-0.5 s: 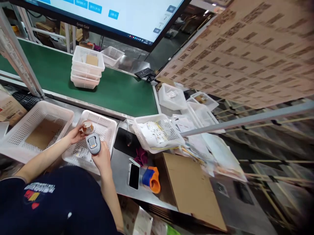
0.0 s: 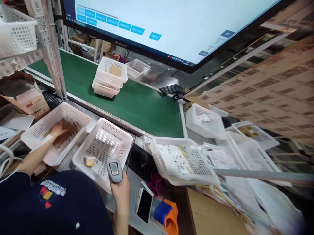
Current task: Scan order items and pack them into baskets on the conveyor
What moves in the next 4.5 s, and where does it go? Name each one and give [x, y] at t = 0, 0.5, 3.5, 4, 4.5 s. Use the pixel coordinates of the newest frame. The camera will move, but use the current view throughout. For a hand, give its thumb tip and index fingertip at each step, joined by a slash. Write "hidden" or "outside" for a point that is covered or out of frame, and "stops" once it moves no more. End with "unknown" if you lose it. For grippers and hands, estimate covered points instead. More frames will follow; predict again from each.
gray handheld barcode scanner: [114, 170] [114, 168] hidden [165, 207] [119, 169]
small clear packet with amber item: [89, 161] [89, 161] [89, 161] [54, 147] [80, 137]
flat brown cardboard piece: [63, 133] [73, 118] [65, 132] [64, 129] [64, 129]
left hand: [71, 127]/[66, 127] [69, 121]/[68, 119] [63, 136]/[57, 130] [63, 142]/[60, 143] [78, 134]/[77, 136]

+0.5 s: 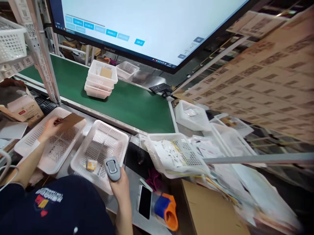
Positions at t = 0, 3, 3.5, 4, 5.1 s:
gray handheld barcode scanner: [112, 168] hidden [163, 201] [117, 169] [95, 164]
small clear packet with amber item: [91, 166] [91, 166] [51, 152] [77, 140] [67, 137]
flat brown cardboard piece: [69, 122] [61, 136] [60, 133] stops
left hand: [64, 125]/[63, 123] [59, 141]/[52, 135] [60, 146]/[56, 148] [75, 137]/[74, 140] [72, 140]/[74, 136]

